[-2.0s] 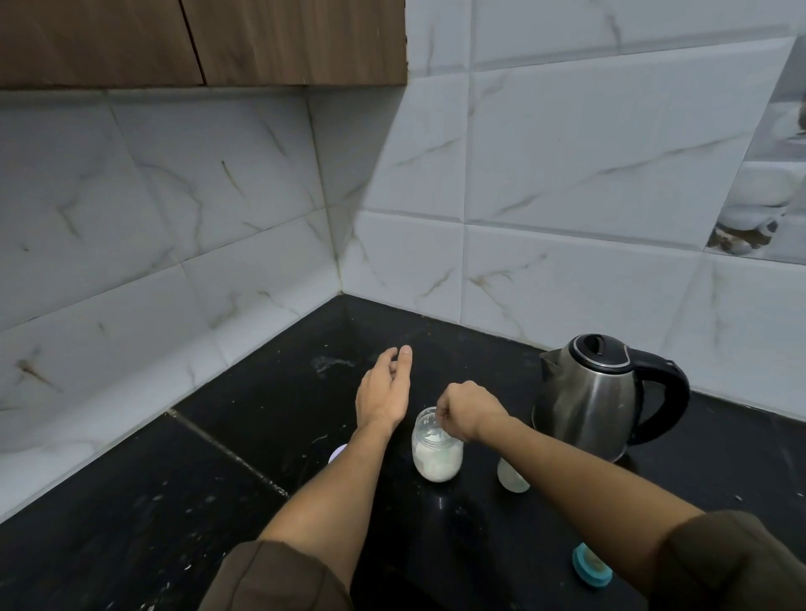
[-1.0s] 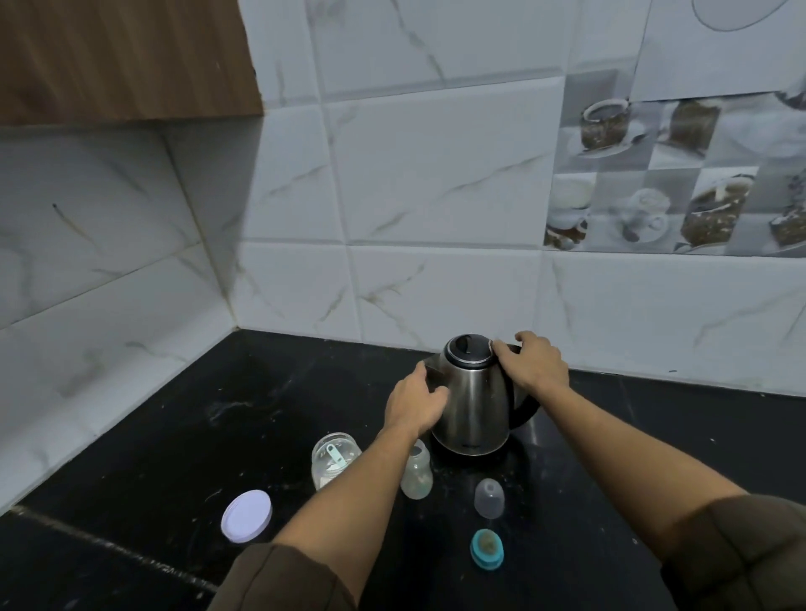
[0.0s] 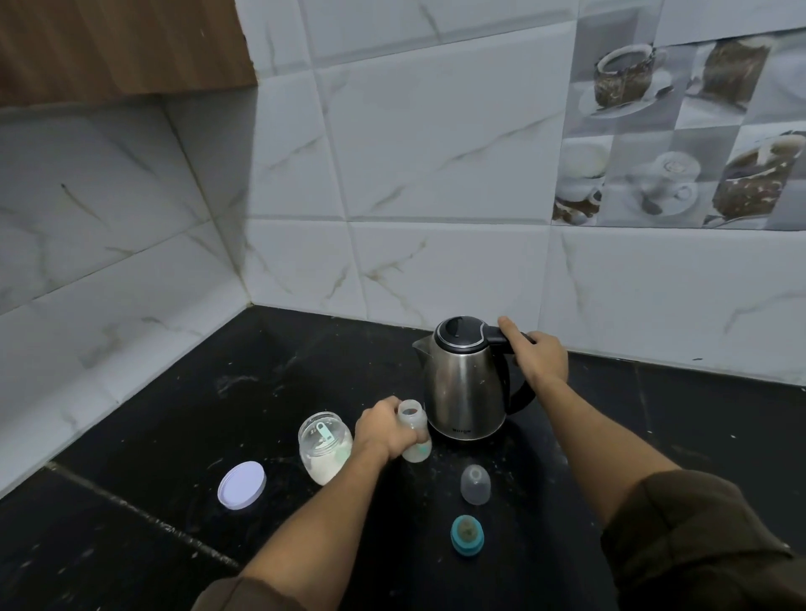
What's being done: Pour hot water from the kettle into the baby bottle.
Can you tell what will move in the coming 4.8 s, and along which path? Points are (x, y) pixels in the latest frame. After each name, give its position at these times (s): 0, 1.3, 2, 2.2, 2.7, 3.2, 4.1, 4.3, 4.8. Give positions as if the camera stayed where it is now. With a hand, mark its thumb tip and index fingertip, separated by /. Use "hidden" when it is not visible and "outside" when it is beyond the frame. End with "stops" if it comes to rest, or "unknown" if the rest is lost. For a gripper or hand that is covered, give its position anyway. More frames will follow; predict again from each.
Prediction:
steel electric kettle: (469, 380) (463, 348) (457, 344) (459, 340) (470, 336) (468, 332) (479, 347) stops
clear baby bottle: (413, 431) (390, 376) (385, 370) (386, 367) (397, 366) (398, 364) (407, 379) stops
left hand: (425, 434)/(409, 419) (404, 377)/(396, 359) (398, 376)/(390, 357) (400, 374)/(391, 357) (411, 374)/(402, 355) (411, 373)/(402, 352) (421, 389)/(413, 368) stops
right hand: (503, 316)/(514, 357) (471, 269)/(494, 299) (449, 264)/(476, 289) (448, 261)/(478, 287) (453, 259)/(483, 286) (446, 255)/(477, 284) (460, 270)/(488, 296) stops

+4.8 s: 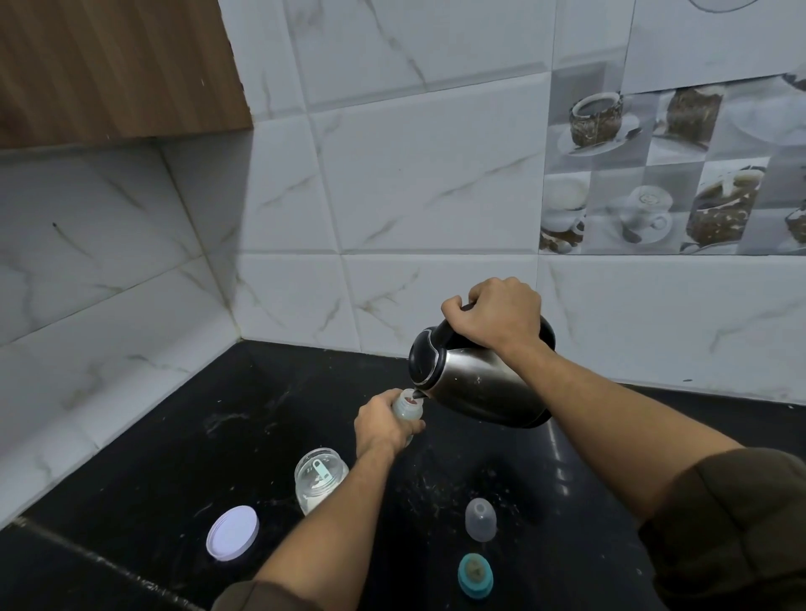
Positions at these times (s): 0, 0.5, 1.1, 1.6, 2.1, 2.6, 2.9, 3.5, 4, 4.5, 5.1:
steel electric kettle: (481, 374) (485, 393) (488, 396) (493, 396) (492, 395) (490, 391) stops
clear baby bottle: (407, 412) (410, 424) stops
left hand: (423, 423)/(411, 399) (429, 436)/(417, 411) stops
right hand: (458, 300)/(485, 325) (460, 308)/(488, 332) (463, 310)/(494, 335) (468, 311)/(497, 336) (467, 308)/(496, 332) (464, 305)/(492, 331) stops

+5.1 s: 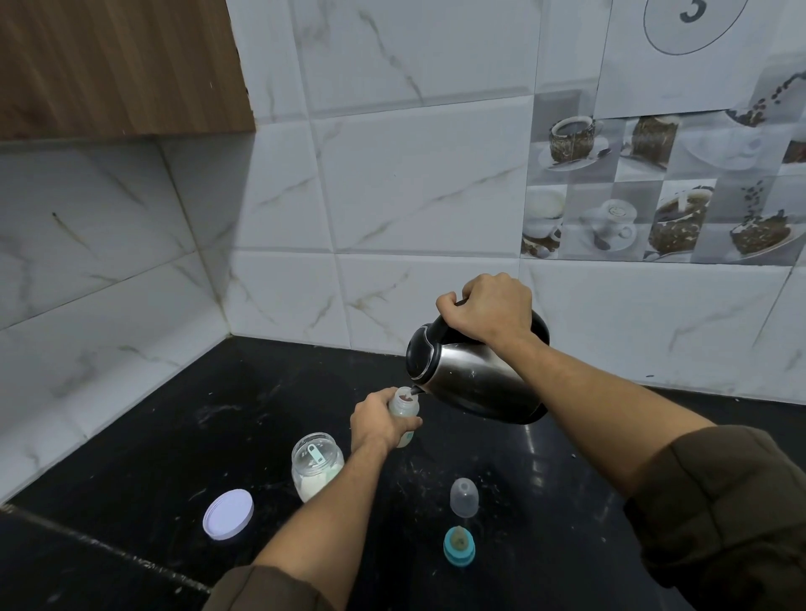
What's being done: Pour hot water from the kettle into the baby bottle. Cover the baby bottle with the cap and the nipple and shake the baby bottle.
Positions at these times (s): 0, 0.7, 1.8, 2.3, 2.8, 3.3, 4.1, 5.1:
steel electric kettle: (477, 372) (476, 371) (476, 372) (477, 373) (476, 371) (478, 371) (475, 390) (463, 406)
clear baby bottle: (403, 415) (402, 414) (401, 416) (402, 417) (401, 417) (401, 417) (406, 425) (395, 444)
left hand: (420, 421)/(407, 396) (418, 420)/(404, 396) (418, 422)/(402, 396) (419, 423)/(404, 398) (419, 423)/(403, 397) (421, 422)/(403, 396) (423, 427)/(403, 410) (411, 448)/(388, 431)
right hand: (453, 296)/(477, 321) (451, 297)/(476, 321) (451, 298)/(476, 321) (451, 298)/(476, 322) (449, 298)/(475, 322) (454, 297)/(479, 322) (521, 328)/(529, 354) (512, 350)/(513, 366)

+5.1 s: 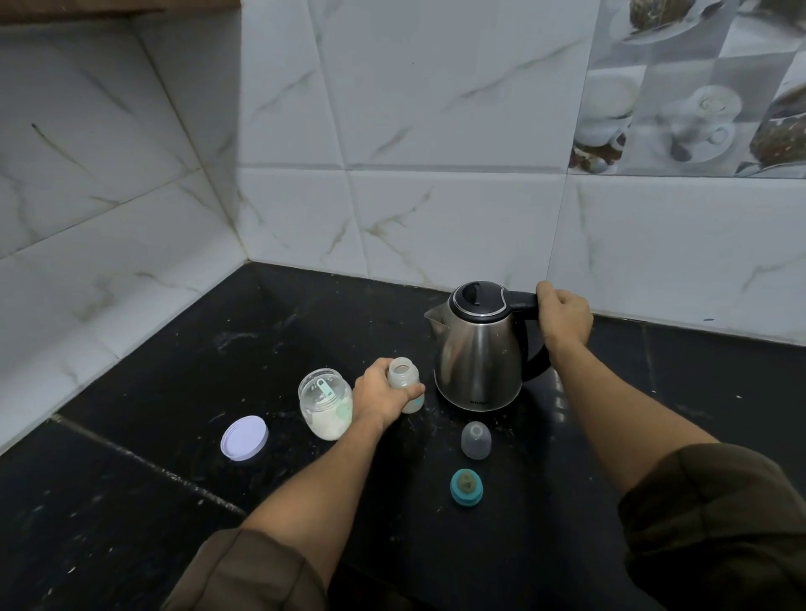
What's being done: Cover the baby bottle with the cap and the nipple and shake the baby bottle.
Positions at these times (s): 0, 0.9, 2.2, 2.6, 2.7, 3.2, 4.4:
clear baby bottle: (405, 384) (401, 425) (399, 433) stops
teal ring with nipple: (466, 486) (466, 486) (390, 406) stops
left hand: (423, 389)/(400, 370) (418, 433)/(396, 409) (420, 435)/(398, 415) (418, 435)/(396, 417) (418, 436)/(394, 420) (418, 436)/(398, 417) (418, 439)/(399, 416)
right hand: (544, 289)/(544, 308) (435, 436)/(442, 435) (395, 421)/(386, 402) (389, 425)/(392, 409) (385, 424)/(397, 407) (377, 418)/(400, 394) (389, 422)/(396, 396)

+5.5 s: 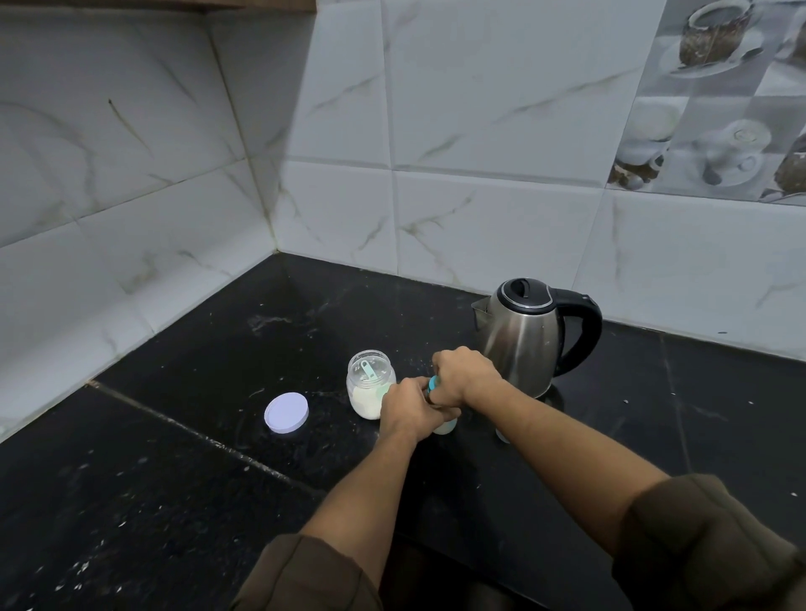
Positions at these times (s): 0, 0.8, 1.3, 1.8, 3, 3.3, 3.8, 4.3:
clear baby bottle: (442, 416) (446, 414) (447, 414) (447, 414) (447, 415) (447, 411) (425, 329) (431, 201)
teal ring with nipple: (436, 384) (447, 387) (447, 387) (447, 388) (447, 396) (446, 389) (426, 301) (466, 185)
clear bottle cap: (501, 436) (501, 436) (499, 433) (444, 360) (446, 386) (449, 376) (426, 283) (490, 172)
left hand: (459, 413)/(441, 402) (465, 417)/(442, 389) (463, 417)/(439, 383) (463, 416)/(440, 387) (460, 416)/(442, 401) (461, 404)/(441, 400) (446, 317)/(426, 309) (355, 277)/(350, 281)
right hand: (435, 391)/(443, 378) (486, 400)/(493, 385) (496, 414)/(499, 397) (442, 350)/(440, 339) (438, 395)/(443, 372) (438, 391)/(432, 344) (414, 338)/(434, 252) (418, 188)/(471, 163)

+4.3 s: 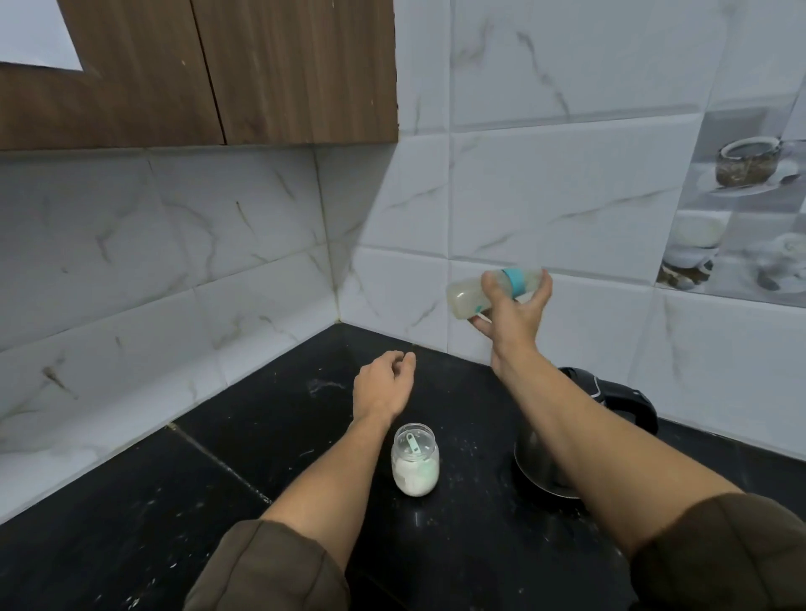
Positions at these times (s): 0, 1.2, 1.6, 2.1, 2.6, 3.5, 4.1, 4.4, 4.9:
clear baby bottle: (482, 292) (458, 248) (451, 244) (431, 255) (430, 264) (428, 286) (450, 247) (423, 264) (430, 257)
teal ring with nipple: (514, 281) (492, 232) (487, 226) (460, 227) (445, 224) (437, 243) (486, 232) (447, 231) (464, 238)
clear bottle cap: (531, 278) (508, 227) (501, 222) (474, 218) (453, 207) (442, 225) (499, 232) (458, 222) (474, 236)
left hand: (410, 352)/(405, 355) (413, 352)/(407, 345) (410, 355)/(403, 345) (419, 351)/(410, 340) (419, 351)/(410, 341) (418, 349)/(413, 345) (413, 348)/(408, 341) (414, 349)/(411, 343) (407, 348)/(402, 341)
right hand: (471, 282)/(518, 263) (462, 233)/(491, 221) (459, 226)/(484, 215) (442, 231)/(468, 216) (439, 234)/(456, 209) (433, 260)/(441, 225) (461, 225)/(468, 225) (440, 232)/(447, 226) (443, 233)/(449, 230)

